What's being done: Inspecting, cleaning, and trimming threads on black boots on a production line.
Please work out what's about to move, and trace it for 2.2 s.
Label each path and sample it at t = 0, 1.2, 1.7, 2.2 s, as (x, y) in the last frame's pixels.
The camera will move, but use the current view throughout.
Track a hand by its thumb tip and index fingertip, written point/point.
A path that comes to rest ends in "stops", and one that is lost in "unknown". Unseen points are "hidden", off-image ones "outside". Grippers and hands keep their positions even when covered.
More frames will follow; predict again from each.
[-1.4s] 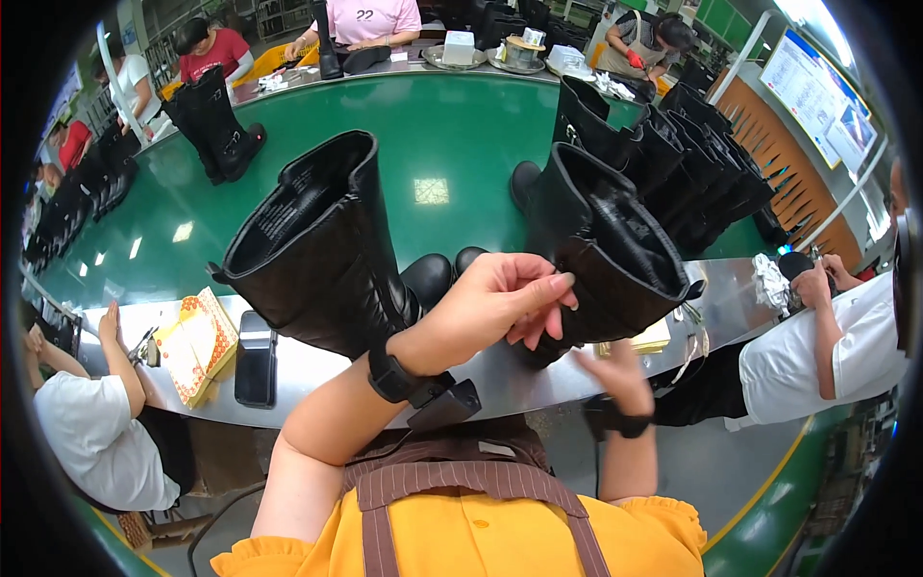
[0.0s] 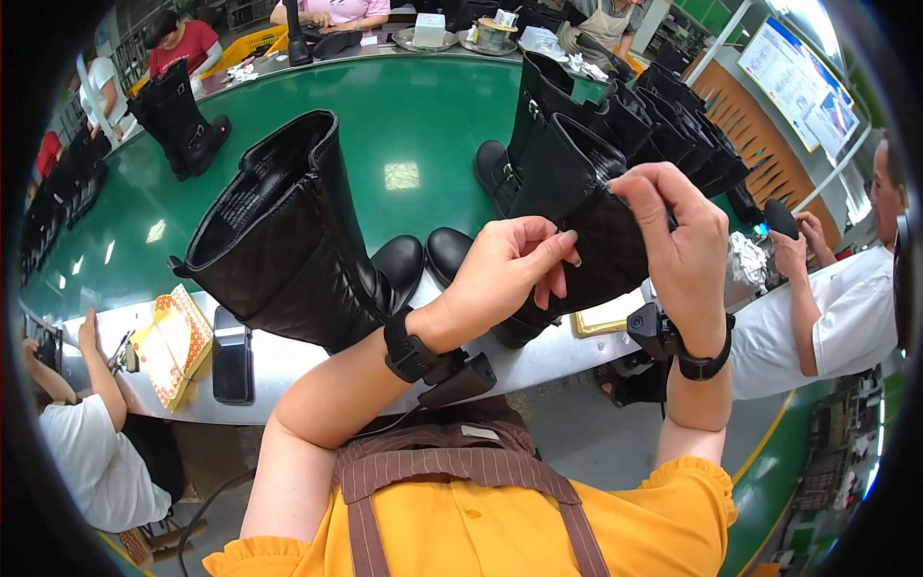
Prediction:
left hand: (574, 235)/(571, 264) (571, 233)/(564, 263) (565, 230)/(566, 259) (499, 342)/(499, 331)
right hand: (622, 184)/(628, 185) (595, 187)/(601, 182) (546, 338)/(561, 258) (515, 339)/(526, 287)

